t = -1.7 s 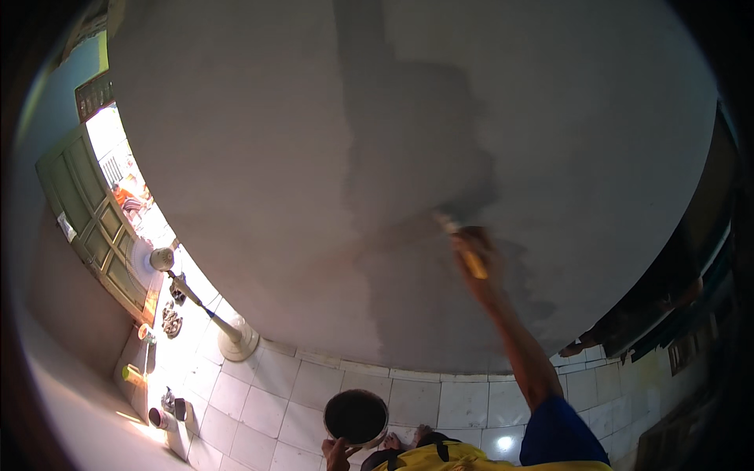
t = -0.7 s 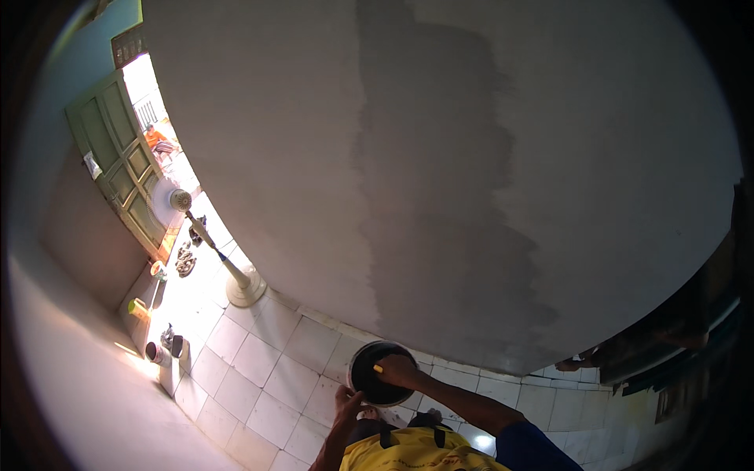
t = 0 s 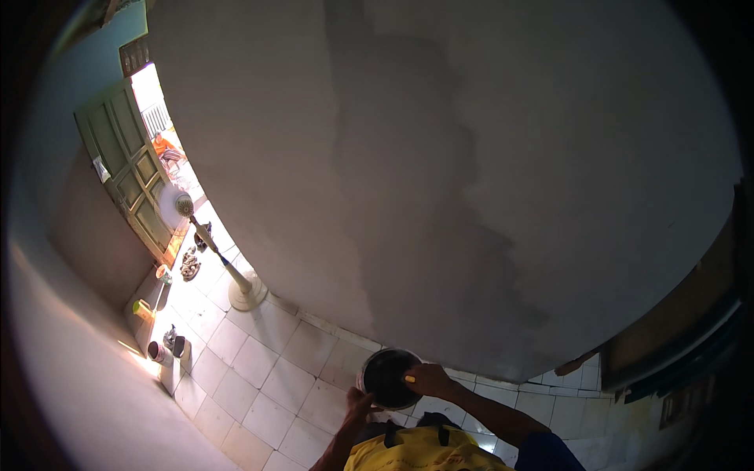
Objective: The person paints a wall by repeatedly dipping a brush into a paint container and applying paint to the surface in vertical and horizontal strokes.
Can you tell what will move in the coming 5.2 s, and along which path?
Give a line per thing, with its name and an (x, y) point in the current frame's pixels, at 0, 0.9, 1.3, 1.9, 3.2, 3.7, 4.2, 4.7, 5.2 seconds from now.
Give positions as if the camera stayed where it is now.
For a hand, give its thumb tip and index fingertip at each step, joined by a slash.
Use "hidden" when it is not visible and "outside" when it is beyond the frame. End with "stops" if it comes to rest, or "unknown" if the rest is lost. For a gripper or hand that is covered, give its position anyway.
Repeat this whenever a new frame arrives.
paintbrush with yellow handle: (406, 379) (446, 209) outside (394, 42) outside outside (361, 72) (388, 132) (405, 57)
small round paint bucket: (390, 379) (370, 362) (349, 365) (346, 356) (340, 337) (347, 343) (339, 348) (340, 353) (339, 358)
left hand: (375, 394)/(365, 395) (352, 381)/(348, 385) (333, 380)/(329, 379) (329, 375)/(328, 377) (322, 374)/(323, 377) (326, 374)/(324, 378) (319, 371)/(316, 375) stops
right hand: (406, 384)/(406, 377) (464, 213)/(461, 204) outside (411, 40)/(382, 30) outside unknown

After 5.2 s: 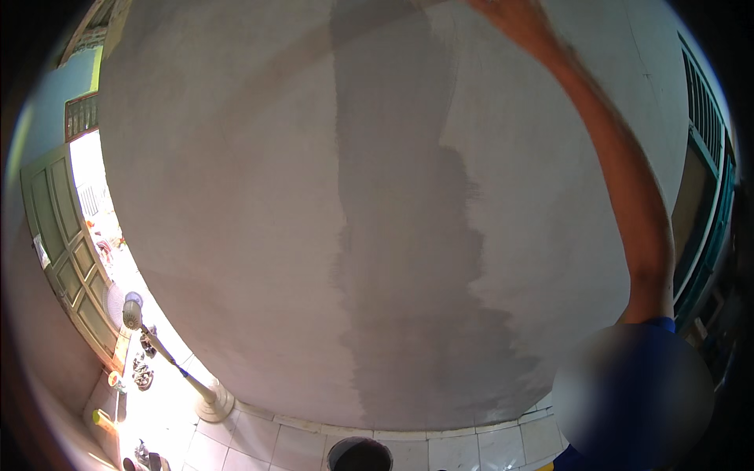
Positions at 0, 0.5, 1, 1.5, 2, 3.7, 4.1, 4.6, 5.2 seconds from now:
paintbrush with yellow handle: (441, 170) (468, 85) (380, 223) (379, 120) hidden (515, 48) outside (347, 3) (369, 9)
right hand: (468, 7)/outside (467, 93)/(463, 78) (395, 204)/(385, 196) (392, 117)/(389, 110) (450, 8)/outside (499, 46)/(501, 36) outside outside (395, 7)/outside

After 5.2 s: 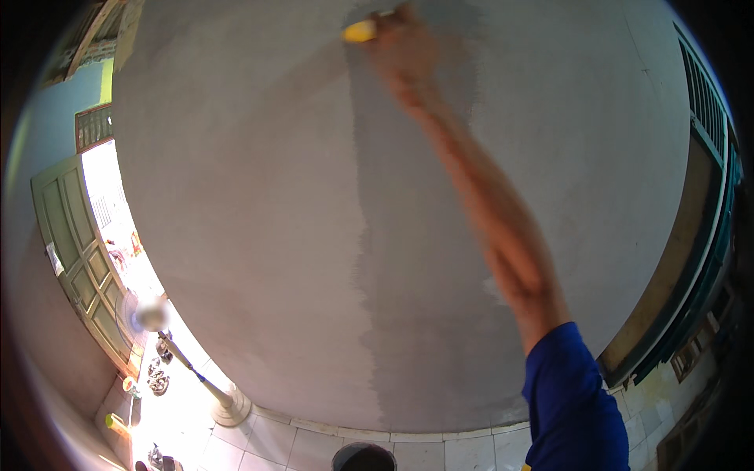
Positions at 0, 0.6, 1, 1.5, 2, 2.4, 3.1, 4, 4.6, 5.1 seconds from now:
paintbrush with yellow handle: (377, 25) (363, 190) (418, 131) (491, 61) (393, 89) (420, 123) (366, 215) (515, 123) (508, 204) (510, 193)
small round paint bucket: (363, 459) (368, 469) outside (370, 470) (363, 470) (368, 470) (370, 470) (377, 470) outside outside
right hand: (401, 21)/(407, 11) (373, 179)/(366, 179) (360, 59)/(364, 55) (474, 61)/(479, 59) (390, 96)/(394, 92) (428, 120)/(426, 108) (376, 208)/(374, 205) (488, 127)/(495, 118) (480, 199)/(486, 185) (486, 189)/(492, 176)

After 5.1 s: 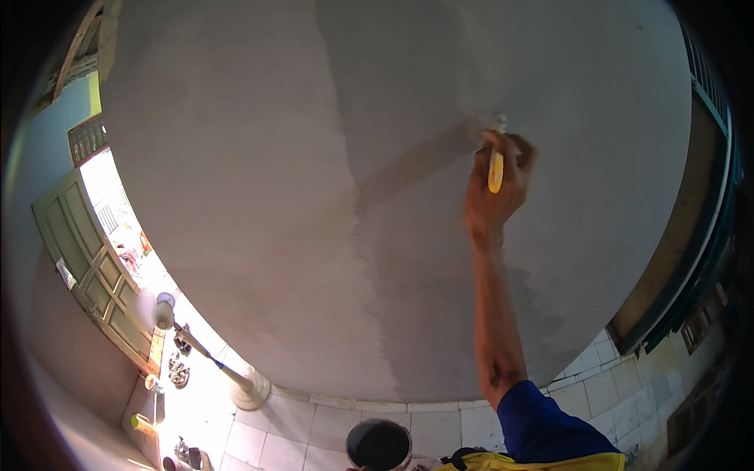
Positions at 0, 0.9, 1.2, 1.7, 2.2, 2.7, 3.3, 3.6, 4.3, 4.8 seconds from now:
paintbrush with yellow handle: (498, 151) (422, 387) (409, 399) (420, 407) (448, 411) (476, 395) (517, 279) (539, 176) (526, 155) (489, 233)
small round paint bucket: (378, 445) (390, 423) (406, 411) (422, 414) (429, 417) (433, 411) (422, 417) (417, 429) stops
left hand: (365, 463)/(364, 468) (377, 446)/(370, 450) (395, 436)/(386, 439) (407, 437)/(399, 440) (416, 438)/(405, 439) (420, 433)/(410, 435) (413, 442)/(404, 445) (407, 447)/(402, 451) stops
right hand: (474, 147)/(478, 134) (420, 389)/(418, 379) (403, 406)/(402, 401) (417, 410)/(414, 402) (446, 414)/(444, 408) (475, 396)/(474, 393) (526, 281)/(517, 274) (541, 178)/(537, 168) (527, 158)/(523, 148) (495, 231)/(481, 224)

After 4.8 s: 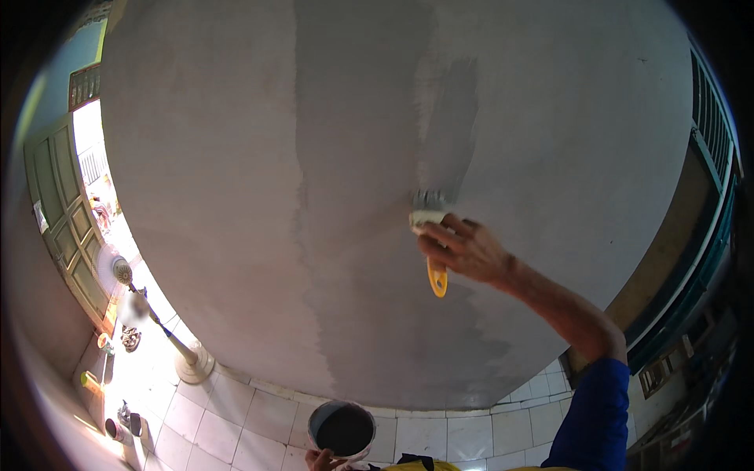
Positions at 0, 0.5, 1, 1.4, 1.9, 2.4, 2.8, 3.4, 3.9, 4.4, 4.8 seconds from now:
paintbrush with yellow handle: (432, 241) (445, 101) outside (413, 201) (429, 143) (492, 121) (432, 297) (428, 321) (464, 224) (509, 29) outside
small round paint bucket: (342, 431) (342, 431) (336, 429) (334, 428) (335, 431) (331, 431) (334, 433) (336, 436) (334, 431) (335, 418) (329, 410)
left hand: (329, 448)/(324, 450) (329, 448)/(324, 450) (323, 447)/(318, 450) (321, 444)/(318, 447) (321, 447)/(319, 452) (318, 447)/(316, 448) (320, 449)/(318, 453) (324, 454)/(317, 456) (320, 450)/(317, 452) (320, 444)/(317, 448) (315, 440)/(311, 443)
right hand: (441, 240)/(425, 230) (455, 102)/(443, 92) outside (422, 185)/(410, 177) (435, 150)/(426, 138) (484, 139)/(479, 126) (439, 300)/(430, 293) (435, 326)/(430, 321) (469, 235)/(461, 225) (496, 39)/(498, 28) (404, 1)/outside

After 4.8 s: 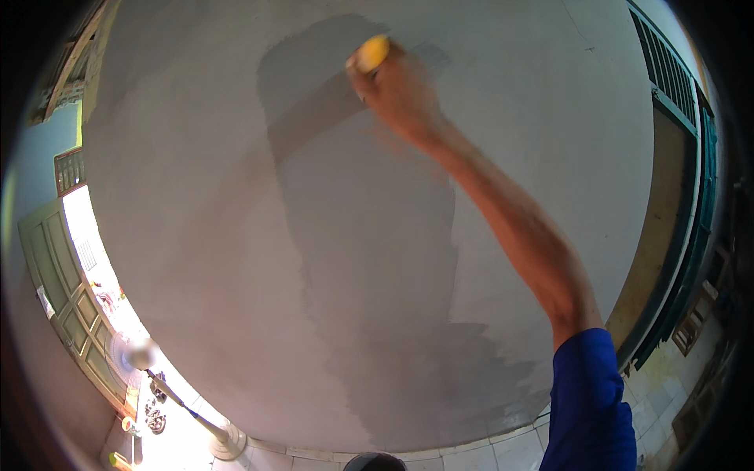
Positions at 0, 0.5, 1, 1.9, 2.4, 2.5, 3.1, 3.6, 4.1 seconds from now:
paintbrush with yellow handle: (366, 58) (330, 25) (423, 4) (342, 20) (386, 71) (361, 68) (362, 110) (463, 143) (463, 81)
small round paint bucket: (375, 464) (371, 462) (377, 463) (366, 468) outside outside outside outside outside
right hand: (364, 70)/(368, 62) (333, 28)/(341, 15) outside (342, 30)/(345, 24) (393, 68)/(398, 57) (362, 74)/(368, 65) (370, 110)/(366, 101) (473, 157)/(456, 149) (452, 101)/(448, 95)

